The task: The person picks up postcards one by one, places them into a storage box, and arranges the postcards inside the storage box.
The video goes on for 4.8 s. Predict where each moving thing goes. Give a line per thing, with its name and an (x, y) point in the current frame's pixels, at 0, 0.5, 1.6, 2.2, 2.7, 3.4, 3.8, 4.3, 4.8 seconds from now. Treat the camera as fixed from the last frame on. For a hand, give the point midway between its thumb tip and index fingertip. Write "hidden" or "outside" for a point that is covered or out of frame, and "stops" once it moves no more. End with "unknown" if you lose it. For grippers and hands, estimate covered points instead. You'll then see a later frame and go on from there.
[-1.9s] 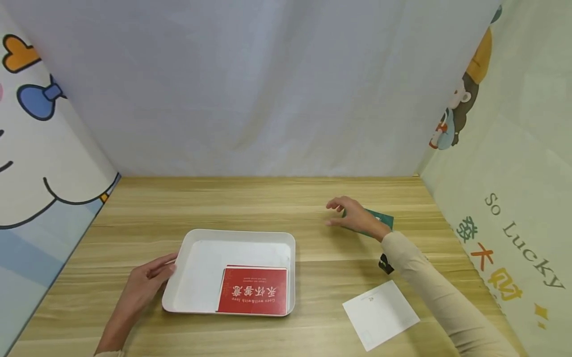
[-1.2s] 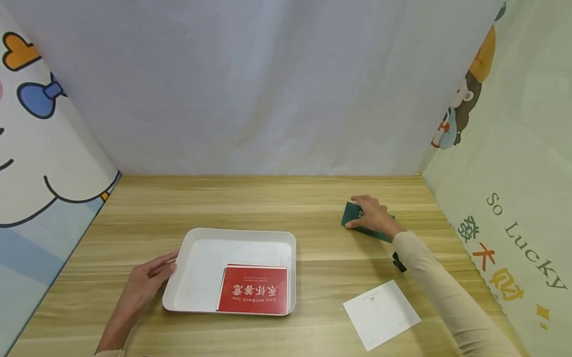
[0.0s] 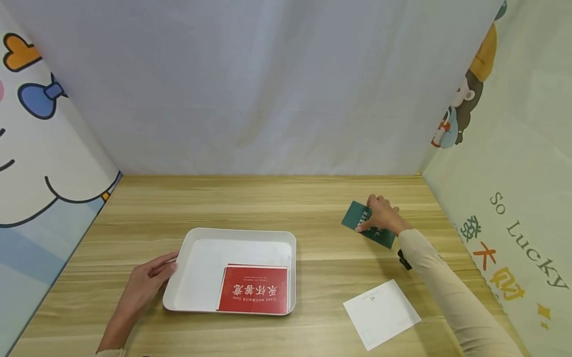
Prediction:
dark green postcard: (369, 224) (365, 231) (342, 230) (331, 231) (308, 239) (286, 248) (270, 260) (258, 274) (254, 287)
right hand: (354, 215) (352, 214) (331, 208) (320, 207) (299, 214) (276, 224) (259, 235) (246, 250) (241, 262)

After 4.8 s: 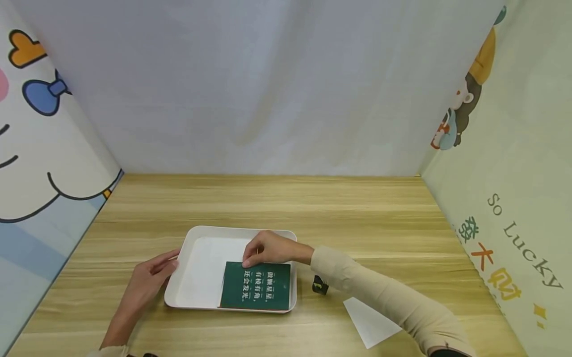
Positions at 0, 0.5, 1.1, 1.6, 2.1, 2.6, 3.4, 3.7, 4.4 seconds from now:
right hand: (243, 261) (245, 261) (250, 256) (277, 242) (303, 245) (323, 257) (349, 295) (352, 299) (354, 292)

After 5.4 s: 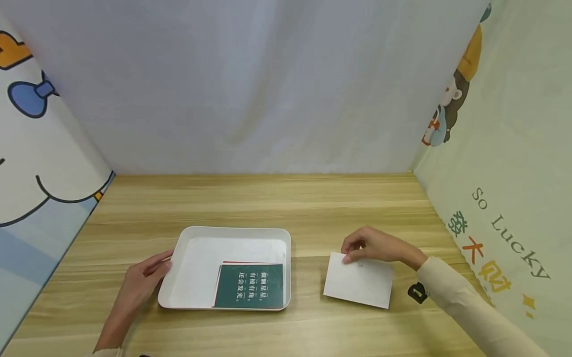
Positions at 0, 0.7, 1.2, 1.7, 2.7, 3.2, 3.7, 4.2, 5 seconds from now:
white postcard: (359, 281) (316, 265) (289, 265) (269, 271) (253, 286) stops
right hand: (337, 256) (299, 241) (274, 241) (254, 247) (236, 262) (236, 262) (235, 258) (244, 245) (294, 223)

